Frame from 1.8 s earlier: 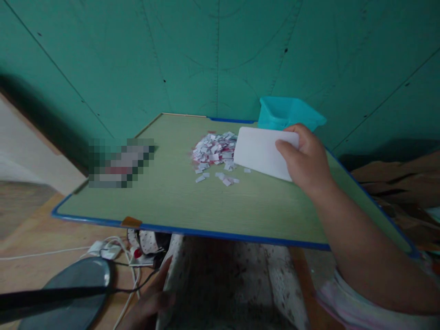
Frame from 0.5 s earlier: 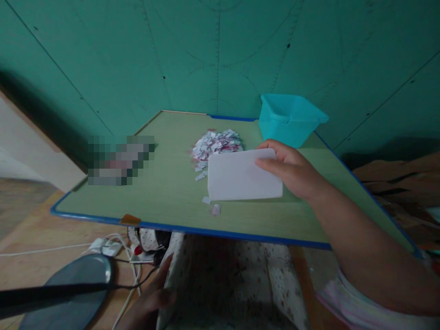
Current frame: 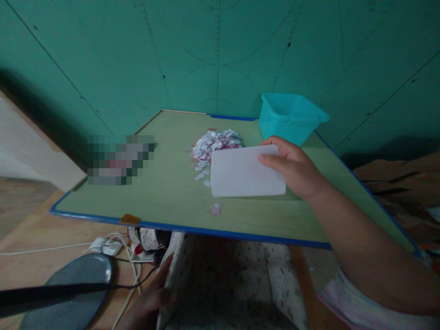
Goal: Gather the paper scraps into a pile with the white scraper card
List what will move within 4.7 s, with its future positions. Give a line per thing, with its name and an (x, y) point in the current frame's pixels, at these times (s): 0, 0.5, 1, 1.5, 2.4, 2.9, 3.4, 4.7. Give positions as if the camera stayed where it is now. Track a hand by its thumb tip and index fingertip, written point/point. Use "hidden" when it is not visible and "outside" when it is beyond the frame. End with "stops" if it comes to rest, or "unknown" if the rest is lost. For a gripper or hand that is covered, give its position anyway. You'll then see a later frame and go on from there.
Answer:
white scraper card: (248, 171) (251, 164) (248, 157) (246, 160) (251, 170) (248, 168) (249, 174) (254, 171)
pile of paper scraps: (216, 144) (211, 146) (207, 147) (208, 147) (214, 144) stops
right hand: (257, 157)/(258, 154) (263, 152)/(265, 148) (262, 148)/(263, 145) (260, 150)/(261, 148) (262, 156)/(263, 153) (260, 155)/(261, 152) (259, 159)/(261, 156) (263, 156)/(264, 153)

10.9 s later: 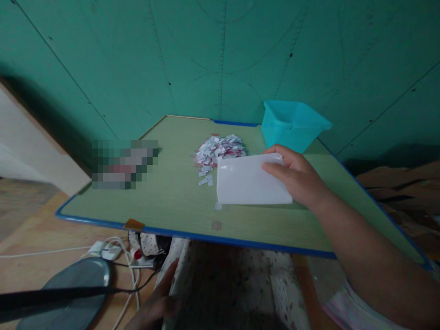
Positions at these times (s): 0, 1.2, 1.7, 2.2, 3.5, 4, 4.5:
white scraper card: (254, 180) (255, 167) (268, 168) (266, 169) (244, 173) (237, 182) (229, 191)
left hand: (171, 293)/(170, 263) (176, 299)/(182, 262) (174, 296)/(184, 257) (171, 296)/(181, 257) (175, 296)/(179, 260) (172, 298)/(180, 252) (168, 297)/(176, 254)
right hand: (263, 164)/(264, 162) (268, 155)/(268, 153) (281, 151)/(280, 150) (277, 153)/(276, 152) (258, 162)/(258, 160) (251, 172)/(252, 169) (244, 182)/(245, 179)

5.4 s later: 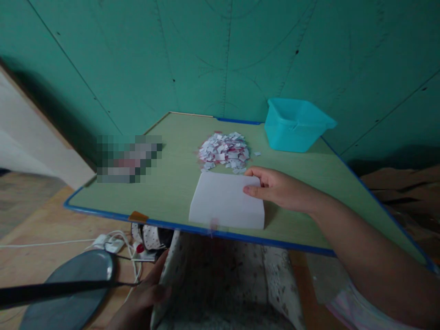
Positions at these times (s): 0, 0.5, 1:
right hand: (244, 191)/(242, 187) (245, 196)/(244, 194) (247, 200)/(243, 198)

